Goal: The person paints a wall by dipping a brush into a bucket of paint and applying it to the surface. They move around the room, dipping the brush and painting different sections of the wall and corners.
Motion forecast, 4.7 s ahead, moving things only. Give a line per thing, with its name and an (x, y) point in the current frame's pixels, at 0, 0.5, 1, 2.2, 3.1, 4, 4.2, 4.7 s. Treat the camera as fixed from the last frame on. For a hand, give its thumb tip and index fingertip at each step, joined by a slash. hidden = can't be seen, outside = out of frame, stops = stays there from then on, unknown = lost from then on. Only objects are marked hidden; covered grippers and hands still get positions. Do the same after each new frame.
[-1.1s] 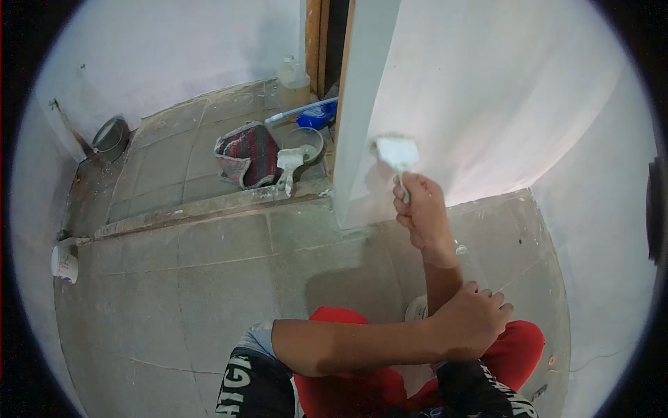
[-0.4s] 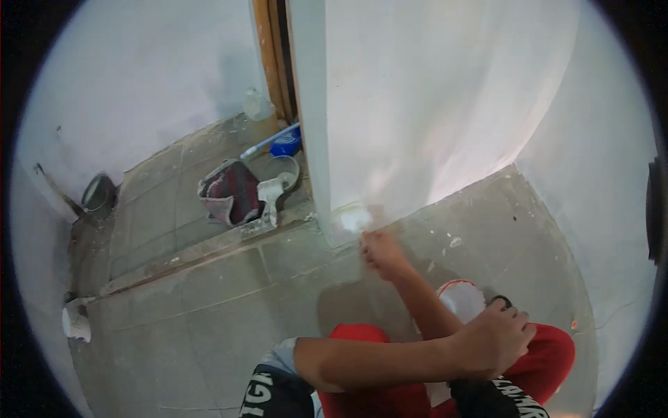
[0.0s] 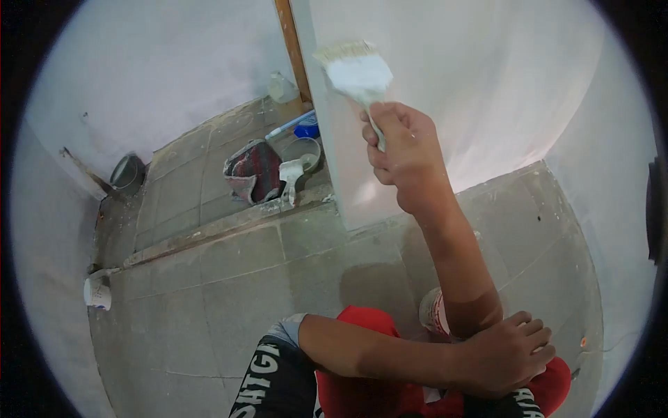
white paintbrush: (361, 82) (363, 200) (357, 17) (349, 56) outside outside outside (496, 273)
left hand: (538, 371)/(545, 351) (520, 358)/(526, 342) (539, 351)/(555, 326) (491, 346)/(502, 348) (489, 337)/(494, 332) (502, 353)/(508, 346) (491, 344)/(496, 334) (440, 314)/(421, 306)
right hand: (371, 108)/(367, 123) (366, 207)/(365, 215) (375, 43)/(369, 55) (376, 78)/(364, 91) outside outside outside (515, 261)/(509, 264)

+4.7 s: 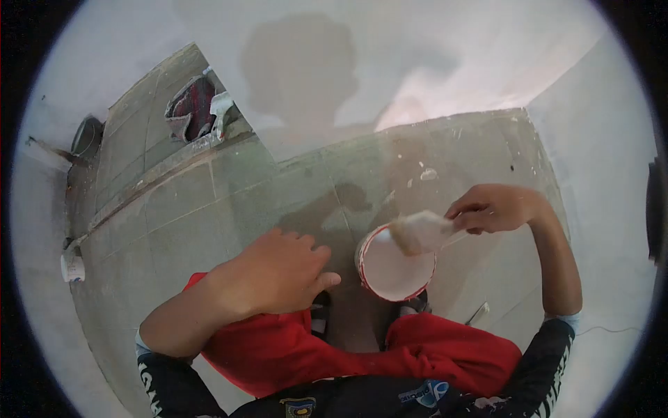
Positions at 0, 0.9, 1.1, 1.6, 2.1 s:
white paintbrush: (430, 230) (383, 248) (384, 248) (392, 254) (429, 254)
left hand: (331, 278)/(312, 262) (353, 278)/(338, 260) (349, 275)/(334, 258) (354, 275)/(339, 259) (341, 273)/(327, 254)
right hand: (458, 218)/(452, 220) (395, 263)/(394, 261) (394, 264)/(392, 263) (414, 256)/(415, 257) (455, 247)/(454, 260)

